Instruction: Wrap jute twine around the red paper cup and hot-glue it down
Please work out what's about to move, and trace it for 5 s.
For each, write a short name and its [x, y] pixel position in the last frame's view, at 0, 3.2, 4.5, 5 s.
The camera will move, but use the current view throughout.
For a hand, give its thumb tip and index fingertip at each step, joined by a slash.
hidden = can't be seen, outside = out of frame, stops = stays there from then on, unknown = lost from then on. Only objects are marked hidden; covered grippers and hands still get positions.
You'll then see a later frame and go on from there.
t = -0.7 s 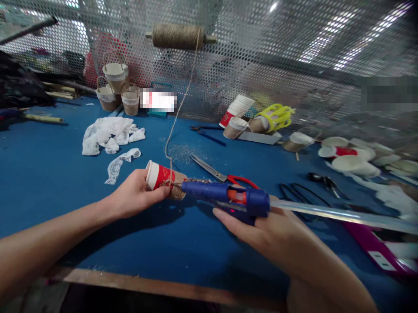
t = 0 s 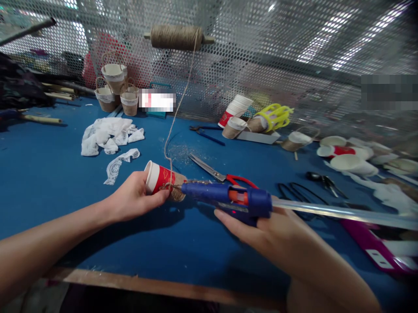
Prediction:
red paper cup partly wrapped in twine: [166, 180] [167, 185] [171, 189] [174, 196]
blue hot glue gun: [233, 199] [244, 193] [212, 152] [223, 159]
jute twine strand: [170, 135] [170, 135] [170, 135] [181, 146]
left hand: [170, 194]/[176, 190] [167, 200]/[169, 203] [168, 204]/[169, 206] [175, 210]/[167, 211]
right hand: [230, 206]/[221, 209] [235, 206]/[226, 217] [213, 149]/[213, 161] [194, 166]/[192, 174]

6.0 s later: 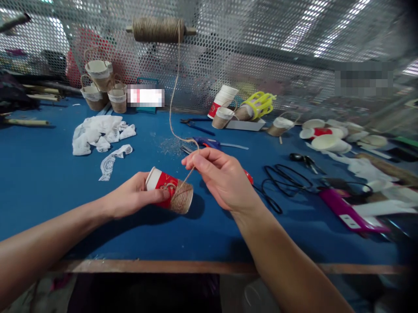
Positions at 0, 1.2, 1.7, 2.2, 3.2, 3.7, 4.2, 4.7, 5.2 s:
red paper cup partly wrapped in twine: [170, 190] [171, 191] [171, 189] [168, 182] [168, 186] [173, 201] [172, 198] [167, 186] [162, 175]
blue hot glue gun: [209, 143] [209, 143] [209, 143] [209, 143] [209, 143] [209, 143] [209, 143] [218, 128] [228, 155]
jute twine strand: [176, 136] [170, 138] [169, 138] [162, 137] [166, 135] [160, 137] [162, 128] stops
left hand: [175, 193]/[173, 195] [171, 208]/[170, 206] [173, 203]/[174, 193] [170, 203]/[174, 200] [173, 202]/[169, 197] [174, 218]/[166, 214] [176, 213]/[176, 207] [172, 203]/[170, 197] [166, 191]/[164, 189]
right hand: [192, 157]/[191, 163] [176, 167]/[180, 176] [174, 167]/[180, 174] [186, 154]/[178, 163] [172, 171]/[168, 173] [164, 180]/[165, 177] [188, 146]/[189, 150] [219, 143]/[222, 135] [209, 172]/[213, 181]

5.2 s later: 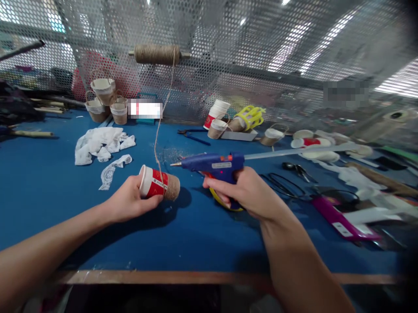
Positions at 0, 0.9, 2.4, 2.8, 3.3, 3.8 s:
blue hot glue gun: [218, 166] [216, 184] [218, 189] [218, 191] [220, 189] [223, 185]
left hand: [163, 200]/[162, 198] [163, 199]/[164, 196] [165, 198]/[169, 194] [165, 199]/[171, 190] [164, 199]/[164, 196] [164, 202]/[163, 201]
right hand: [204, 181]/[209, 190] [205, 195]/[212, 203] [210, 199]/[216, 210] [209, 202]/[217, 210] [208, 203]/[213, 212] [210, 196]/[215, 204]

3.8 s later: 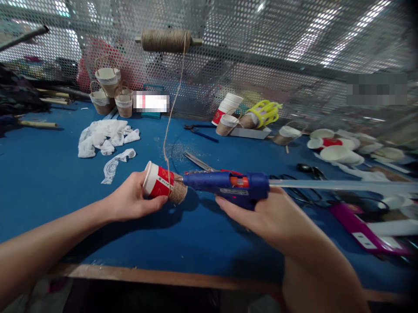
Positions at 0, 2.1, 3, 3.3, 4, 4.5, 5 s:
red paper cup partly wrapped in twine: [165, 183] [164, 182] [168, 188] [167, 188] [169, 189] [169, 190] [172, 202]
blue hot glue gun: [234, 186] [232, 193] [229, 180] [227, 161] [206, 151] [219, 157] [219, 157]
jute twine strand: [166, 135] [166, 135] [166, 135] [166, 135] [166, 135] [180, 131] [183, 135]
left hand: [167, 200]/[166, 198] [167, 201]/[171, 193] [166, 206]/[164, 205] [165, 204]/[162, 204] [167, 206]/[165, 204] [169, 210]/[164, 204] [173, 222]/[168, 216]
right hand: [217, 196]/[222, 205] [219, 208]/[221, 206] [214, 192]/[234, 210] [215, 172]/[228, 182] [206, 150]/[210, 159] [183, 159]/[184, 167] [188, 165]/[189, 174]

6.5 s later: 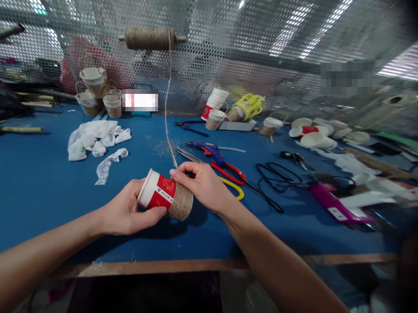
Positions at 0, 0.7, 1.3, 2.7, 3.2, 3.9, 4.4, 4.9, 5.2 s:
red paper cup partly wrapped in twine: [166, 194] [166, 193] [162, 174] [156, 171] [159, 175] [163, 182] [164, 184] [163, 183] [162, 180]
jute twine strand: [168, 137] [168, 137] [161, 131] [157, 126] [160, 129] [162, 133] [163, 134] stops
left hand: [165, 209]/[161, 211] [166, 207]/[159, 214] [164, 192]/[167, 183] [163, 181]/[165, 173] [165, 189]/[164, 183] [167, 196]/[163, 190] [167, 195]/[163, 192] [168, 197]/[164, 195] [166, 193]/[164, 190]
right hand: [169, 172]/[177, 183] [170, 169]/[173, 180] [175, 166]/[172, 163] [168, 174]/[167, 162] [168, 172]/[166, 166] [168, 169]/[170, 172] [168, 170]/[171, 172] [168, 173]/[170, 173] [166, 171]/[166, 172]

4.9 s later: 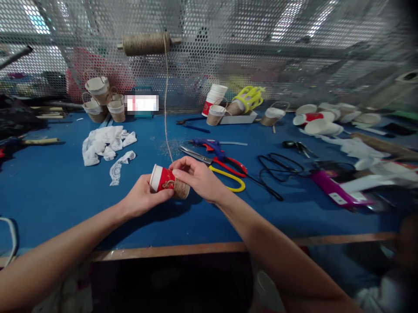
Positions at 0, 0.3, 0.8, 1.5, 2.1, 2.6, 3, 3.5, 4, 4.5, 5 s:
red paper cup partly wrapped in twine: [170, 181] [168, 178] [168, 175] [172, 183] [184, 207] [178, 202] [171, 184] [168, 179] [162, 170] stops
blue hot glue gun: [210, 145] [210, 145] [210, 145] [210, 145] [210, 145] [210, 145] [210, 146] [221, 132] [219, 168] [213, 175] [212, 177]
jute twine strand: [167, 136] [169, 136] [167, 137] [170, 130] [168, 130] [153, 143] [156, 135] stops
spool of jute twine: [146, 43] [146, 43] [146, 43] [146, 43] [141, 39] [159, 37] [144, 50] stops
left hand: [175, 193]/[171, 191] [173, 190]/[171, 187] [173, 181]/[170, 177] [175, 196]/[173, 190] [183, 222]/[177, 227] [175, 216]/[173, 211] [175, 198]/[173, 192] [171, 192]/[169, 187] [167, 180]/[166, 176] stops
right hand: [173, 172]/[176, 171] [172, 170]/[172, 171] [171, 172]/[174, 167] [204, 139]/[201, 145] [168, 116]/[158, 112] [171, 183]/[166, 182] [210, 146]/[211, 145] [217, 151]/[220, 149] [205, 179]/[206, 180] [203, 184]/[205, 185] [205, 183]/[206, 186]

